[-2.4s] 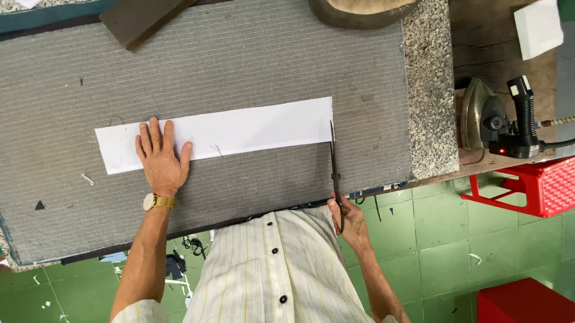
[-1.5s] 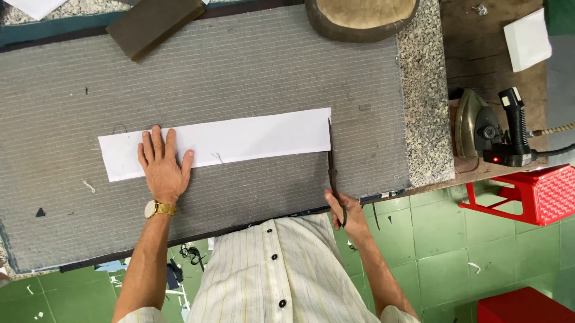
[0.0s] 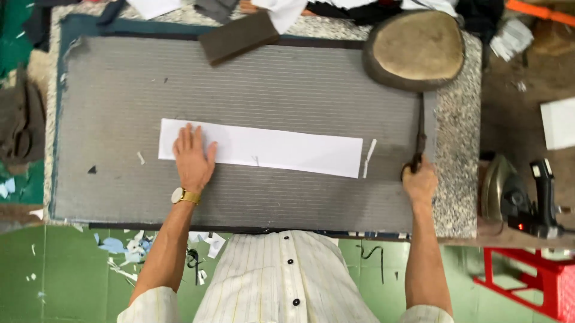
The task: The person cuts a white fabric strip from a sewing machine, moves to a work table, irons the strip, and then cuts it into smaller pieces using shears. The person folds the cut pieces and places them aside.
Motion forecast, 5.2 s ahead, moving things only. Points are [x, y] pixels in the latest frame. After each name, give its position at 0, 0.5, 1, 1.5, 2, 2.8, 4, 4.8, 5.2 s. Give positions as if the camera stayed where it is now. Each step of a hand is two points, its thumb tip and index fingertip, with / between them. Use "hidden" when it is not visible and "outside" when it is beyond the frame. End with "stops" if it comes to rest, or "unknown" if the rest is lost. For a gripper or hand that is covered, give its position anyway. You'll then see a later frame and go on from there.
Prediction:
white rectangular fabric strip: [261, 148] [263, 148] [262, 147] [305, 146] [308, 150] [301, 151] [279, 158] [264, 114] [250, 6]
thin white fabric offcut: [369, 158] [368, 156] [438, 207] [437, 201] stops
left hand: [215, 144]/[200, 128] [180, 147]/[168, 144] [219, 134]/[219, 134] [291, 158]/[286, 149] [272, 152]/[259, 160] [264, 154]/[258, 155] [278, 159]/[281, 165] [263, 120]/[269, 116] [249, 9]/[248, 3]
right hand: [406, 165]/[419, 157] [360, 163]/[365, 162] [437, 211]/[449, 204] [356, 188]/[367, 181] [343, 165]/[350, 169] [329, 169]/[337, 167] [276, 182]/[282, 165] [272, 193]/[274, 183] [256, 180]/[257, 172]

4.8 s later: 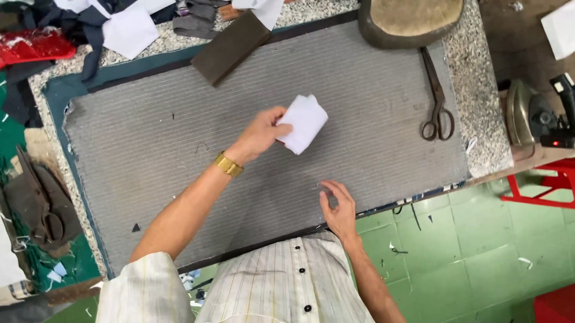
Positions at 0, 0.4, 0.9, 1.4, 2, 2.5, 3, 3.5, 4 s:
white rectangular fabric strip: [303, 124] [256, 15] outside stops
left hand: [293, 127]/[296, 120] [248, 19]/[244, 13] [333, 134]/[332, 125] [427, 193]/[419, 175] [427, 226]/[423, 205] [368, 258]/[371, 241] outside/[361, 310] outside [293, 250]/[283, 235]
right hand: [322, 193]/[321, 184] [309, 188]/[306, 179] [332, 183]/[334, 166] [404, 258]/[407, 247] [488, 284]/[500, 276] outside outside outside [501, 318]/[507, 307]

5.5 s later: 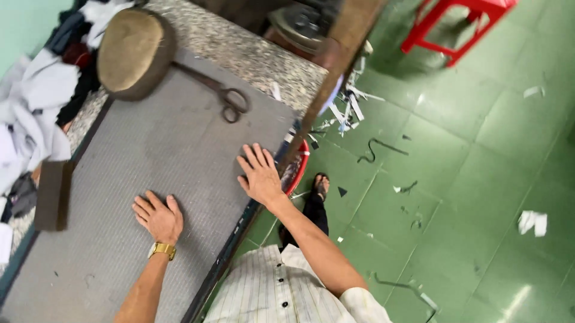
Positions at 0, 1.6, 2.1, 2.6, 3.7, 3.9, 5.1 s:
large dark tailor's shears: [217, 90] [217, 90] [217, 90] [217, 90] [217, 90] [217, 90] [145, 47]
large white cloth: hidden [400, 118] [43, 171] [24, 278] [41, 273] [58, 275] [112, 254]
left hand: [170, 198]/[146, 193] [243, 149]/[228, 139] [175, 170]/[187, 151] [82, 260]/[91, 253] outside outside [131, 257]/[112, 256]
right hand: [238, 179]/[238, 158] [410, 138]/[416, 133] [88, 205]/[88, 181] unknown

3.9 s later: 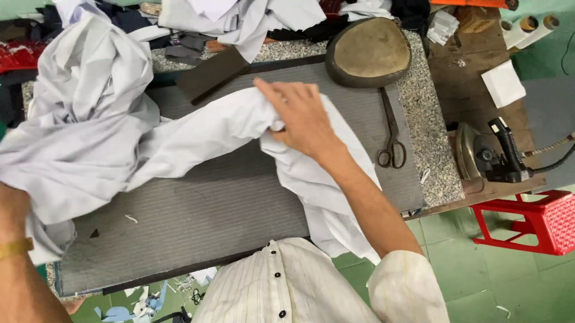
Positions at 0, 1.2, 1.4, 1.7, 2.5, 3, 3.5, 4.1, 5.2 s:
large dark tailor's shears: [392, 132] [397, 69] [384, 58] [392, 52] stops
large white cloth: [171, 144] [186, 151] [167, 172] [166, 179] [165, 170] [168, 130] [175, 165] [189, 157] [203, 172]
left hand: [46, 192]/[11, 146] [208, 173]/[197, 160] [182, 194]/[169, 182] [203, 205]/[184, 173] [191, 183]/[177, 169] [35, 159]/[35, 126] [136, 239]/[113, 199] [205, 207]/[200, 192] [199, 159]/[186, 148]
right hand: [277, 127]/[260, 90] [392, 71]/[391, 57] [367, 59]/[371, 45] [347, 87]/[354, 65] [330, 196]/[345, 168] [406, 113]/[404, 106] [363, 185]/[367, 171] [366, 175]/[366, 167] [371, 167]/[382, 163]

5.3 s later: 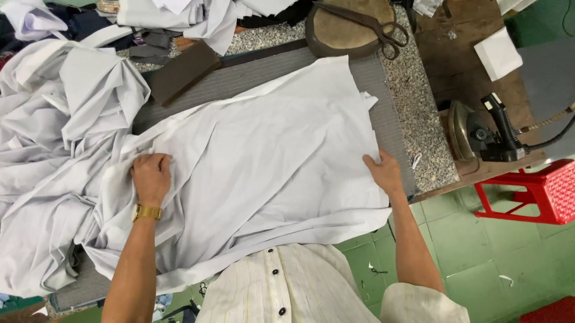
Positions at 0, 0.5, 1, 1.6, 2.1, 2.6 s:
large white cloth: [180, 170] [188, 176] [193, 184] [201, 178] [208, 176] [206, 177]
left hand: [169, 159]/[167, 159] [174, 187]/[171, 183] [203, 154]/[198, 140] [230, 142]/[228, 129] [237, 120]/[230, 119] [232, 131]/[229, 125]
right hand: [364, 160]/[369, 160] [385, 212]/[392, 207] [363, 128]/[367, 117] [373, 129]/[375, 126] [380, 121]/[382, 114] [388, 117]/[388, 113]

